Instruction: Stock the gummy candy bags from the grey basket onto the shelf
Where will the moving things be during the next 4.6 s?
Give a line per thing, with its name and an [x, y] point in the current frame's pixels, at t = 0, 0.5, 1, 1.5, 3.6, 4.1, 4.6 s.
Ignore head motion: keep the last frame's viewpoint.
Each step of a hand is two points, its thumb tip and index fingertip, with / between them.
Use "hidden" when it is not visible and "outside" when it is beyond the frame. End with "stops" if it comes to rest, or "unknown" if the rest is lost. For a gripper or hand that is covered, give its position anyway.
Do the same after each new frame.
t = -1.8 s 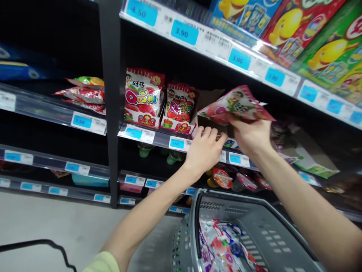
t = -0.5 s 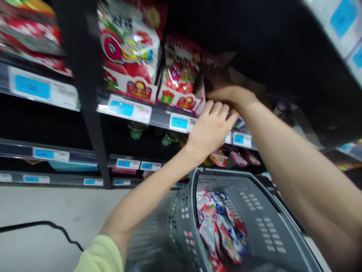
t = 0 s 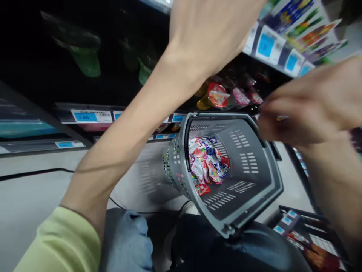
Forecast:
pink peach gummy bag: hidden hidden hidden [209, 140] [231, 132] stops

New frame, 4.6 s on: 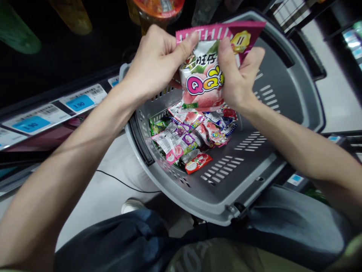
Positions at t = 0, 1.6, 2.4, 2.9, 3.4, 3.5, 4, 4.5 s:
pink peach gummy bag: [208, 68] [209, 68] [211, 64] [222, 61] [236, 52] [216, 42] [202, 65] [206, 66]
left hand: [208, 40]/[195, 75] [203, 43]/[196, 68] [202, 105]/[228, 74] [202, 85]/[232, 72] [207, 76]/[229, 40] [208, 61]/[221, 13] [189, 64]/[192, 8] [198, 57]/[183, 11]

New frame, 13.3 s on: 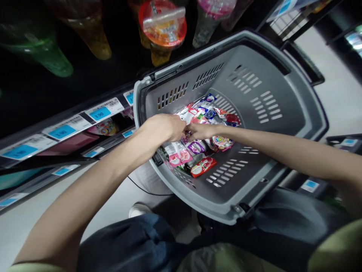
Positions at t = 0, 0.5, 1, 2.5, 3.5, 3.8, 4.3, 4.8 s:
purple grape gummy bag: [191, 141] [198, 115] hidden [197, 79] stops
left hand: [183, 137]/[179, 135] [196, 136]/[195, 87] unknown
right hand: [190, 141]/[186, 139] [195, 102]/[195, 98] [219, 57]/[210, 66] unknown

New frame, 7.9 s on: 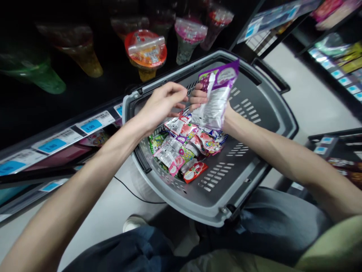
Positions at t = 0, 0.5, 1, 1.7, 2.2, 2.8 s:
purple grape gummy bag: [216, 94] [225, 103] [223, 105] [214, 105] [186, 97] [184, 81]
left hand: [186, 92]/[188, 95] [196, 133]/[186, 139] unknown
right hand: [201, 86]/[198, 89] [197, 92]/[207, 93] [200, 94]/[203, 94] [194, 93]/[194, 94] [193, 78]/[189, 87] [193, 87]/[186, 77]

